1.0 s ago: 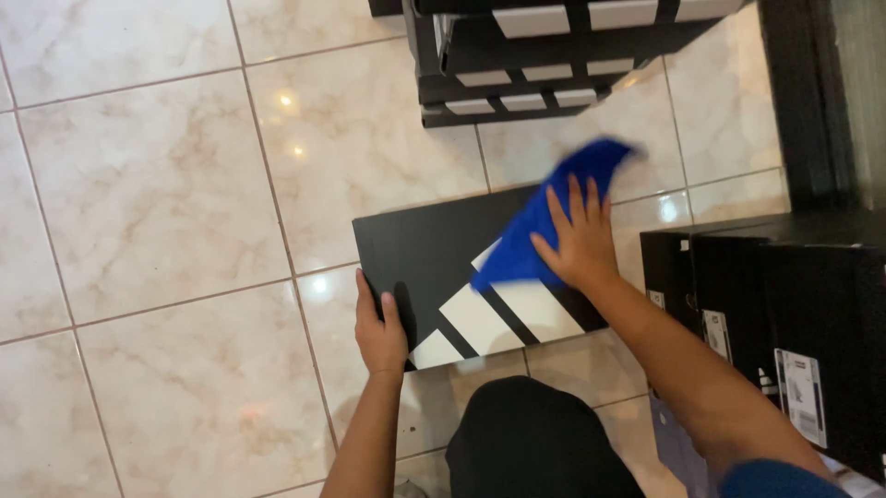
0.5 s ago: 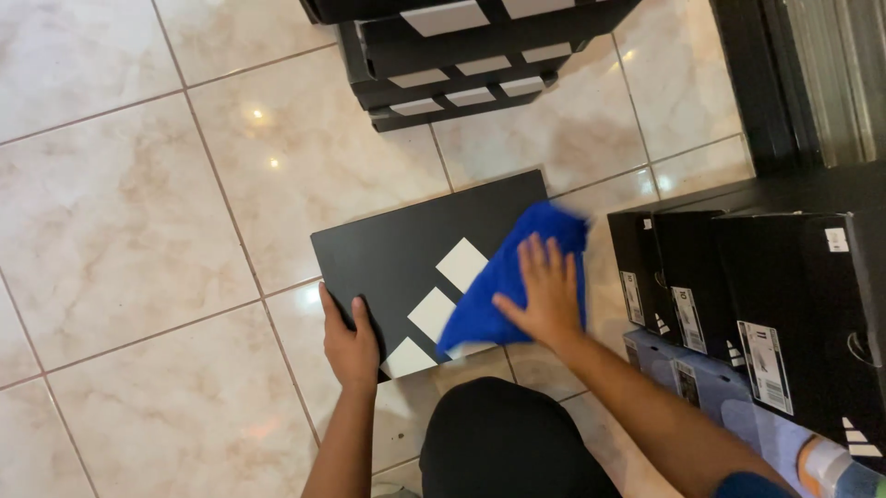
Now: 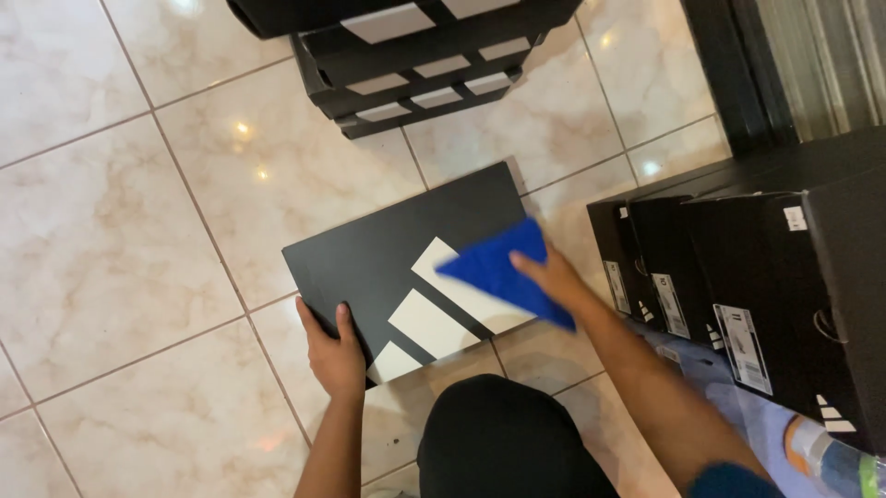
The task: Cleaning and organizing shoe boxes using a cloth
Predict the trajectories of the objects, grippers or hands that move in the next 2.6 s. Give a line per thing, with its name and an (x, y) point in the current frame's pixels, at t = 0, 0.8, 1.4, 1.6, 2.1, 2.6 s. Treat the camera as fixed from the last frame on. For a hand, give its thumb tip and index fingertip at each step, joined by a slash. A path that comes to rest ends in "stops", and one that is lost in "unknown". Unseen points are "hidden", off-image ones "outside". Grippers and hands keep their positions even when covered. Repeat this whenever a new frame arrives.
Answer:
blue cleaning cloth: (507, 271) (403, 374) (489, 229) (375, 227) (342, 259) (420, 299)
left hand: (343, 305)/(298, 297) (341, 311)/(294, 299) (341, 312)/(299, 303) (343, 312)/(299, 302) (332, 314)/(299, 301) (436, 329)/(432, 288)
right hand: (508, 262)/(520, 234) (376, 398)/(372, 405) (471, 274)/(502, 249) (371, 247)/(378, 214) (368, 302)/(333, 276) (437, 266)/(428, 230)

